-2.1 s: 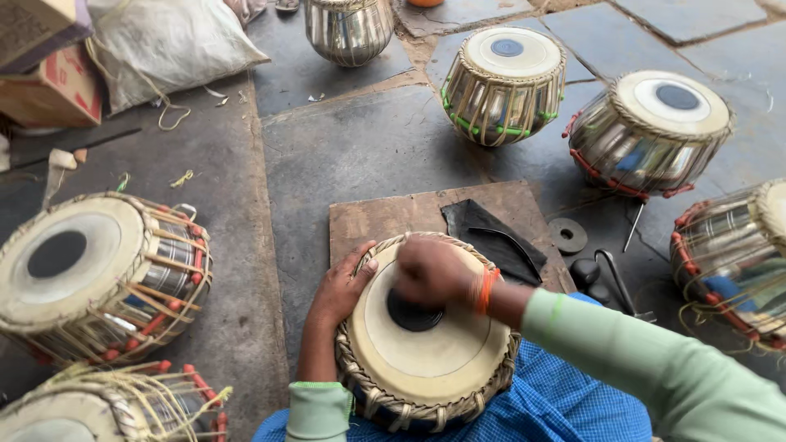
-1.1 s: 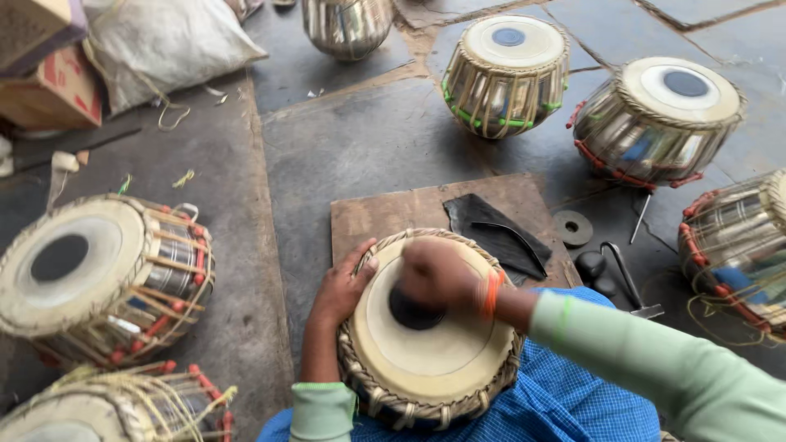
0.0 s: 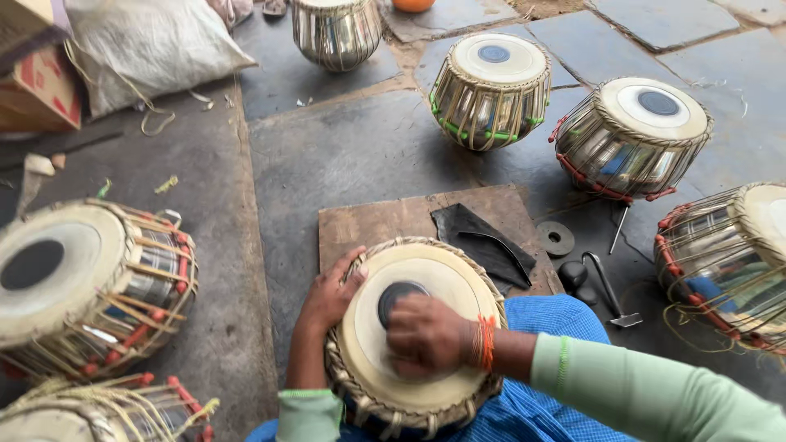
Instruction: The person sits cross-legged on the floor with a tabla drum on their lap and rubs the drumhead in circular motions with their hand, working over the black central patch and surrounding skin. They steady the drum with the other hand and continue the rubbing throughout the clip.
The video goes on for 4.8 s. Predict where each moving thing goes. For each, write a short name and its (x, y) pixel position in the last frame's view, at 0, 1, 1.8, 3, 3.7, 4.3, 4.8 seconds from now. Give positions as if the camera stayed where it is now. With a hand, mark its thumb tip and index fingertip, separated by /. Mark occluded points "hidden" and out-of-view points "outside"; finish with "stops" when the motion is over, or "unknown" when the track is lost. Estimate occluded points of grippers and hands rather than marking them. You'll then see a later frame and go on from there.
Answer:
right hand: (401, 270)/(417, 272) (393, 316)/(411, 311) (390, 290)/(408, 288) (391, 323)/(410, 318) (390, 308)/(404, 306) (380, 335)/(389, 327) (358, 291)/(367, 286)

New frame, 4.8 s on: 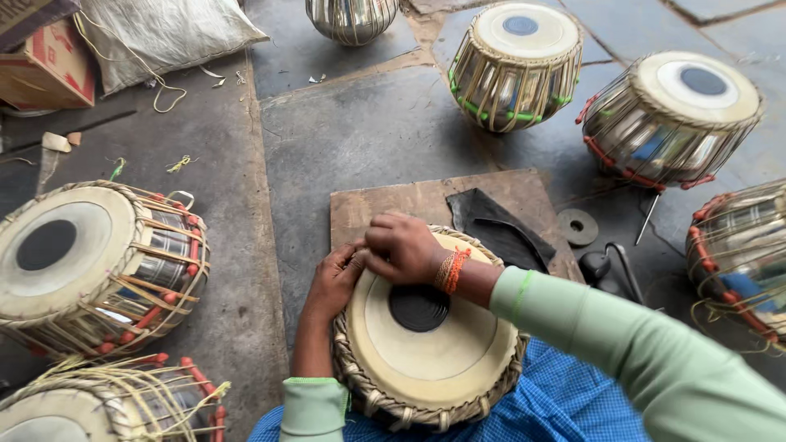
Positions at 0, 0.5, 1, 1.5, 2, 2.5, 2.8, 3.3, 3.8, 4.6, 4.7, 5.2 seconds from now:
right hand: (369, 277)/(379, 272) (374, 325)/(381, 313) (378, 286)/(383, 279) (380, 326)/(388, 313) (379, 265)/(391, 260) (382, 270)/(398, 265) (386, 277)/(397, 269) (381, 283)/(385, 275) (384, 310)/(393, 302) (376, 292)/(388, 282) (376, 261)/(390, 254) (413, 364)/(430, 351)

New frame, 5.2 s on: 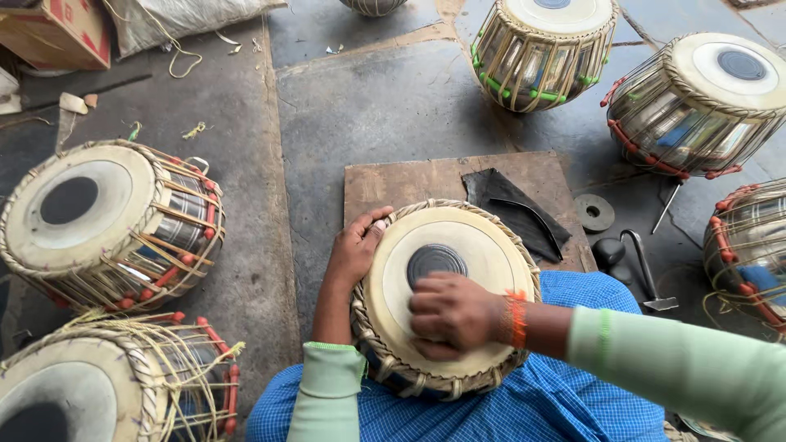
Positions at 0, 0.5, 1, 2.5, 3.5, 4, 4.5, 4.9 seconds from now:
tabla drum with dark blue shell: (445, 297) (438, 298) (440, 300) (415, 291) stops
left hand: (380, 227)/(386, 211) (369, 226)/(377, 214) (368, 224)/(378, 217) (416, 276)/(395, 248) (408, 228)/(398, 223) (427, 248)/(411, 238) (400, 221)/(389, 212) (403, 229)/(392, 215)
right hand: (421, 338)/(438, 326) (365, 268)/(370, 255) (390, 235)/(396, 227) (385, 253)/(377, 216) (459, 249)/(467, 222) stops

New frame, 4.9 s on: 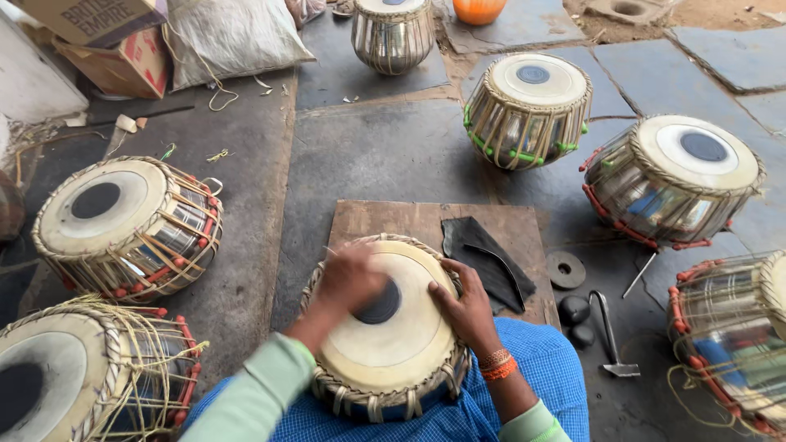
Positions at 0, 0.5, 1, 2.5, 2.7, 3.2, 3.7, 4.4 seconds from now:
left hand: (382, 263)/(374, 249) (371, 254)/(364, 241) (374, 258)/(367, 250) (391, 265)/(377, 249) (384, 261)/(368, 244) (393, 266)/(381, 249) (410, 290)/(403, 269) (396, 270)/(389, 267)

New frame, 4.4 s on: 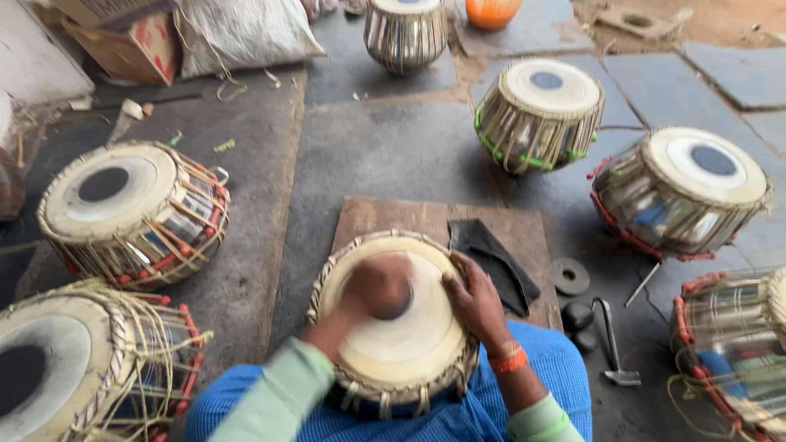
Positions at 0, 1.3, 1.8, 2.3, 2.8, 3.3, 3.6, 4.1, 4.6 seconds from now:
left hand: (401, 269)/(394, 266) (395, 265)/(388, 260) (403, 285)/(396, 269) (398, 264)/(390, 248) (410, 278)/(406, 267) (398, 255)/(394, 251) (403, 256)/(400, 255) (415, 265)/(412, 270) (393, 245)/(392, 249)

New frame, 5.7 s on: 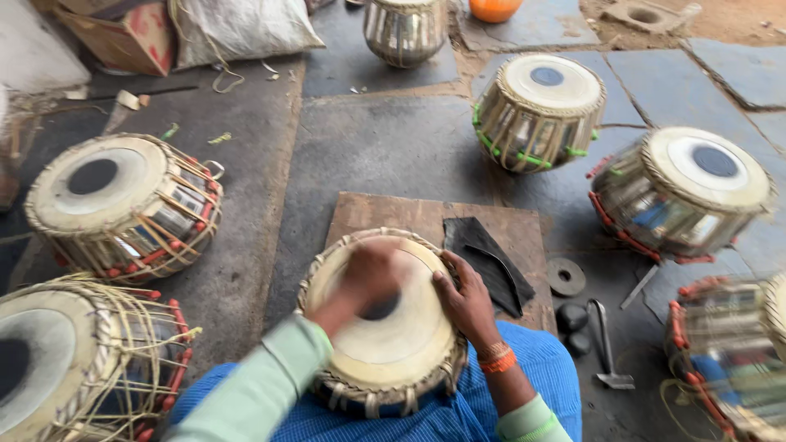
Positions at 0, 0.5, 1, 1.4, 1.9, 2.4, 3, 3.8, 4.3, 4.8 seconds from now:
tabla drum with dark blue shell: (382, 320) (384, 324) (388, 318) (388, 318) (391, 320) (391, 317) (392, 314) (418, 330) (422, 331) (416, 337)
left hand: (414, 264)/(405, 257) (419, 265)/(407, 256) (438, 294)/(431, 270) (410, 253)/(411, 231) (418, 265)/(420, 237) (393, 286)/(394, 254) (409, 273)/(408, 242) (376, 251)/(376, 248) (375, 251)/(379, 247) (381, 246)/(389, 242)
right hand: (438, 274)/(446, 253) (439, 276)/(447, 255) (445, 273)/(448, 253) (446, 276)/(449, 252) (445, 275)/(450, 254) (444, 272)/(447, 252) (442, 272)/(449, 249) (400, 273)/(405, 260) (361, 317)/(372, 307) (362, 278)/(364, 260)

